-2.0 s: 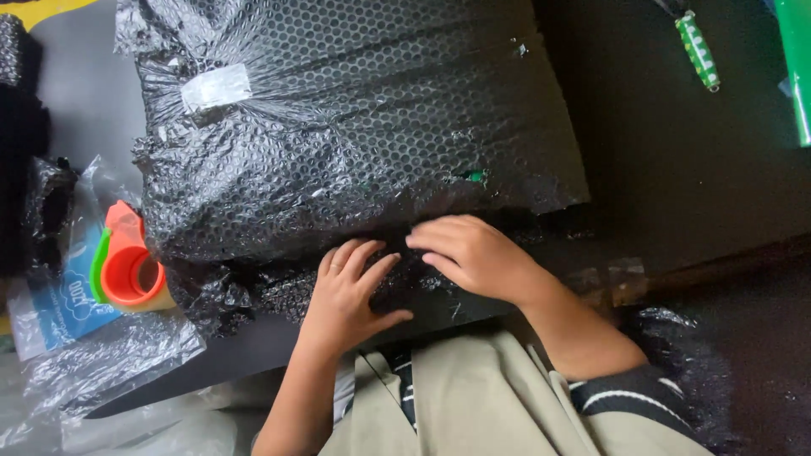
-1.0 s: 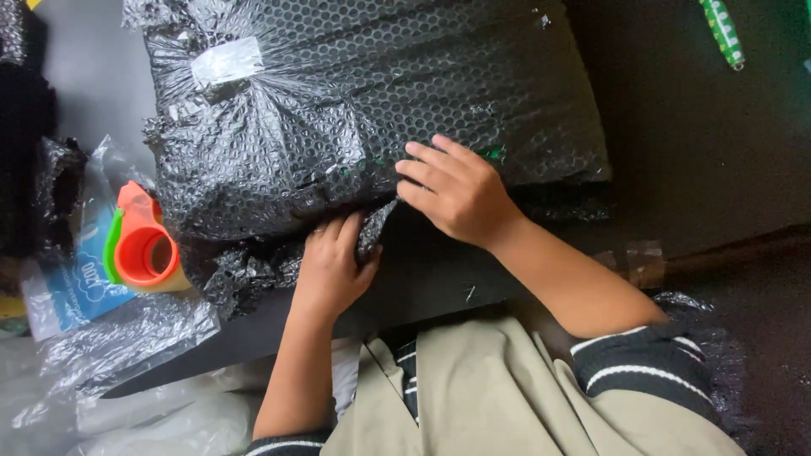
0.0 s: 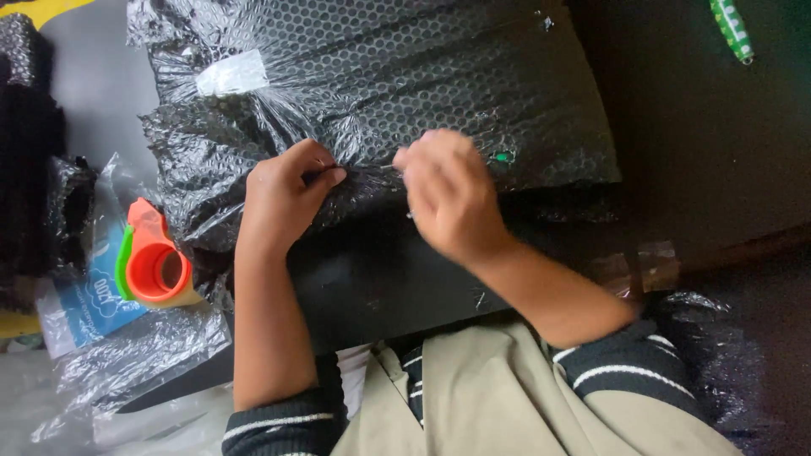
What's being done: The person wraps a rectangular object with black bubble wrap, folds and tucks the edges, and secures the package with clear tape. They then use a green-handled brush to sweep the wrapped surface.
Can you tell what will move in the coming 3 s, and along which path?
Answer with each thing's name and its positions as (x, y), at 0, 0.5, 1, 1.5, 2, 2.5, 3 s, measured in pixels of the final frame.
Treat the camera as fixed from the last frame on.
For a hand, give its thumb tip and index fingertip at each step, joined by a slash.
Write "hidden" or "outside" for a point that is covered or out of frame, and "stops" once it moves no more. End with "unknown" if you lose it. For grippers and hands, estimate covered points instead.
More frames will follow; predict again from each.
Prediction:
piece of clear tape: (658, 266) (658, 266) (658, 266) (658, 266) (631, 260) (403, 186) (401, 157)
left hand: (337, 174)/(329, 167) (343, 176)/(329, 157) (382, 203)/(381, 168) (376, 200)/(374, 166) (376, 200)/(377, 169) stops
right hand: (400, 169)/(398, 163) (393, 222)/(371, 168) (478, 191)/(473, 140) (705, 284)/(672, 275) (664, 253)/(658, 265) (401, 192)/(408, 169) (387, 191)/(386, 166)

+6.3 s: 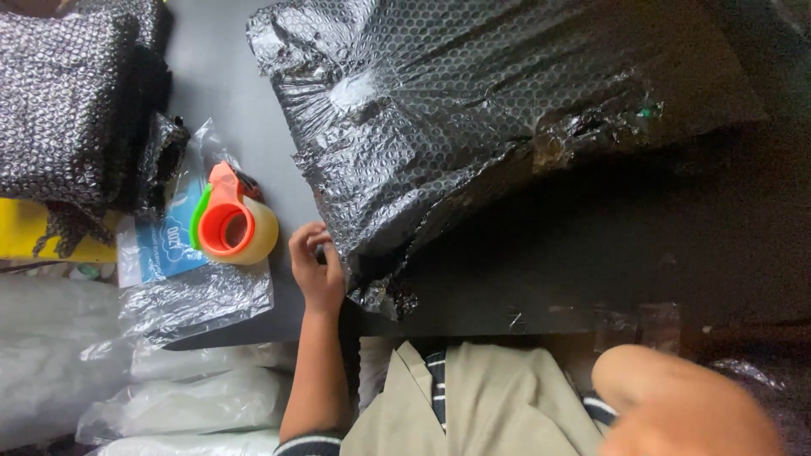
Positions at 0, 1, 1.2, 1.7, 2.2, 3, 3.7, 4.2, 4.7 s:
black bubble-wrapped package: (494, 89) (482, 92) (482, 94) (480, 98) (486, 100) (497, 90) (491, 102) (488, 100) (464, 100)
left hand: (325, 241)/(324, 231) (364, 267)/(386, 261) (366, 267)/(385, 244) (375, 286)/(387, 269) (390, 278)/(395, 277) (402, 241)/(391, 229) (394, 223)/(373, 225) (392, 218)/(373, 233) (397, 221)/(379, 231)

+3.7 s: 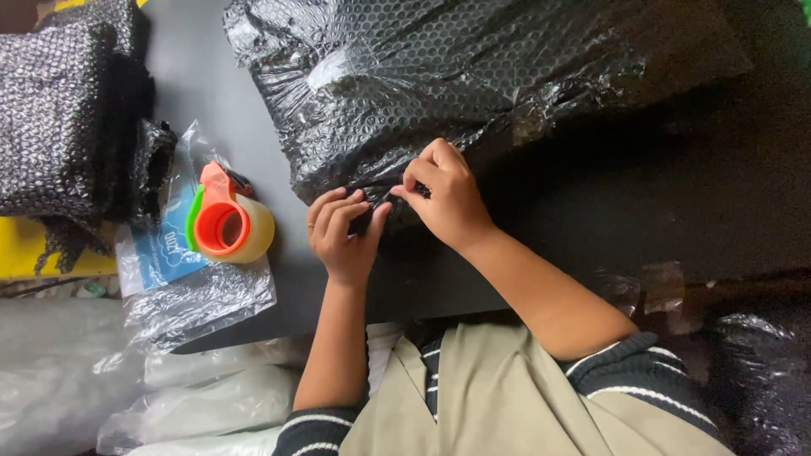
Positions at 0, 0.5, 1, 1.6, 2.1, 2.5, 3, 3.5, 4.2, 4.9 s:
black bubble-wrapped package: (471, 70) (468, 67) (444, 69) (447, 84) (446, 73) (448, 63) (450, 53) (458, 51) (450, 36) (427, 72)
piece of clear tape: (663, 286) (663, 286) (663, 286) (596, 291) (353, 184) (354, 175) (371, 183) (379, 190) hidden hidden
left hand: (387, 203)/(366, 206) (383, 197)/(366, 214) (388, 199)/(372, 211) (397, 195)/(352, 204) (384, 192)/(347, 195) (358, 189)/(345, 196) (368, 186)/(347, 198) (373, 192)/(357, 180) (356, 199)/(342, 166) (532, 248)/(555, 227)
right hand: (395, 187)/(414, 189) (746, 240)/(788, 234) (675, 294)/(676, 295) (604, 286)/(611, 298) (360, 185)/(378, 199) (370, 178)/(361, 171) (374, 211)/(380, 207) (387, 200)/(376, 167) (589, 134)/(591, 114) (633, 212)/(671, 186)

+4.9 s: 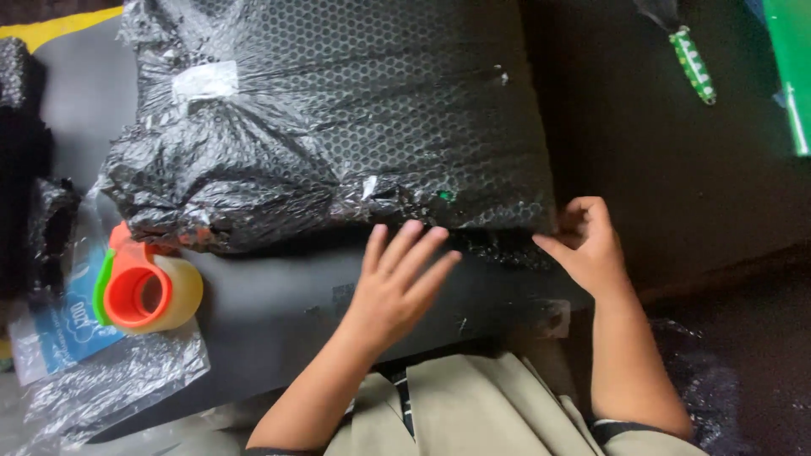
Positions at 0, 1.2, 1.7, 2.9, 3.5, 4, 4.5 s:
left hand: (440, 277)/(457, 256) (466, 231)/(486, 216) (469, 229)/(497, 212) (479, 235)/(489, 221) (487, 198)/(483, 202) (483, 232)/(480, 227) (505, 314)/(501, 319)
right hand: (537, 236)/(567, 212) (533, 269)/(527, 236) (514, 219)/(521, 218) (479, 253)/(481, 218) (494, 196)/(513, 209) (483, 189)/(516, 156) (488, 194)/(513, 153)

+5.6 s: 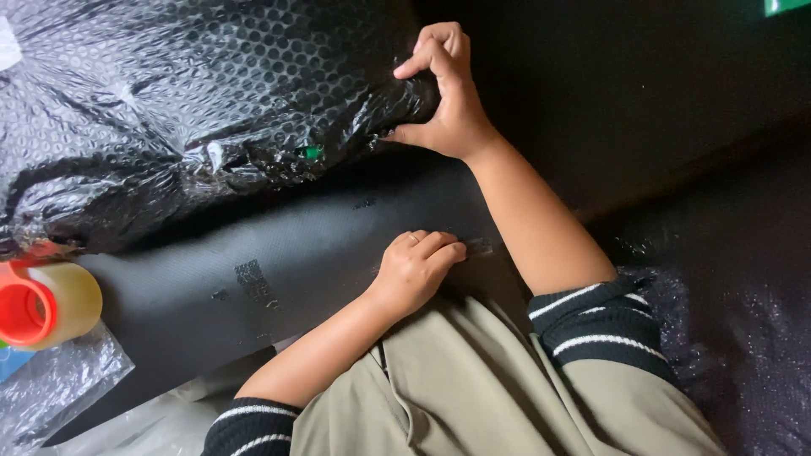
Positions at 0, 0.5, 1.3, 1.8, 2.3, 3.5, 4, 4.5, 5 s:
black bubble-wrapped package: (177, 82) (165, 77) (168, 63) (165, 67) (171, 61) (165, 57) (157, 49) stops
piece of clear tape: (475, 250) (432, 217) (374, 191) (353, 177) (376, 140) (370, 141) (339, 140) stops
left hand: (443, 242)/(459, 253) (409, 227)/(413, 228) (354, 200)/(350, 209) (349, 207)/(341, 219) (374, 172)/(374, 165) (311, 212)/(303, 205) (349, 177)/(323, 138) (345, 179)/(338, 155) (341, 171)/(335, 147)
right hand: (374, 133)/(399, 75) (377, 133)/(400, 76) (380, 136)/(402, 81) (381, 136)/(404, 78) (383, 133)/(401, 77) (381, 148)/(370, 128) (389, 145)/(379, 121) stops

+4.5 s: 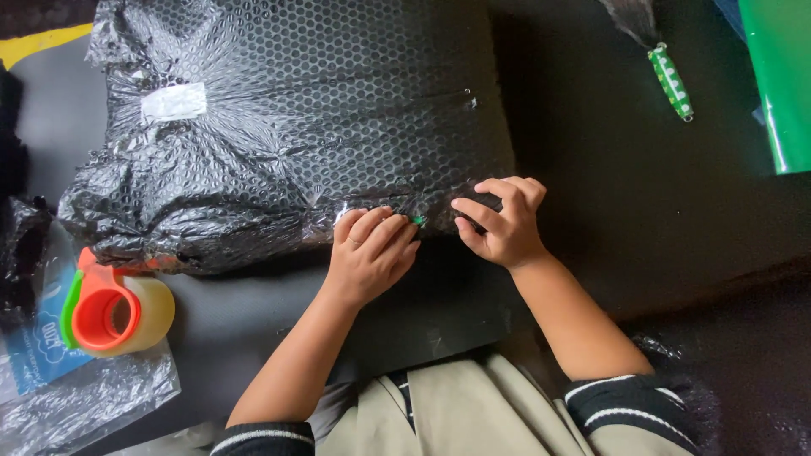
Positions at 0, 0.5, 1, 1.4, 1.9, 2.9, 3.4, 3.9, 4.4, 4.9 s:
black bubble-wrapped package: (304, 124) (304, 123) (308, 121) (308, 122) (315, 118) (315, 118) (315, 118) (356, 127) stops
green-handled feather duster: (646, 32) (646, 32) (646, 32) (646, 32) (646, 32) outside outside outside (303, 107) (334, 137)
left hand: (418, 244)/(416, 224) (417, 237)/(416, 217) (412, 242)/(408, 224) (422, 230)/(406, 227) (102, 188)/(79, 183) (136, 236)/(122, 210) (105, 178)/(78, 139) (175, 106)/(156, 66) (167, 99)/(156, 63) (170, 97)/(157, 67)
right hand: (459, 222)/(455, 203) (458, 221)/(456, 203) (456, 220)/(454, 202) (455, 220)/(455, 202) (520, 176)/(535, 130) (618, 75)/(650, 64) outside (464, 66)/(456, 39) (464, 101)/(451, 73) (489, 106)/(475, 80)

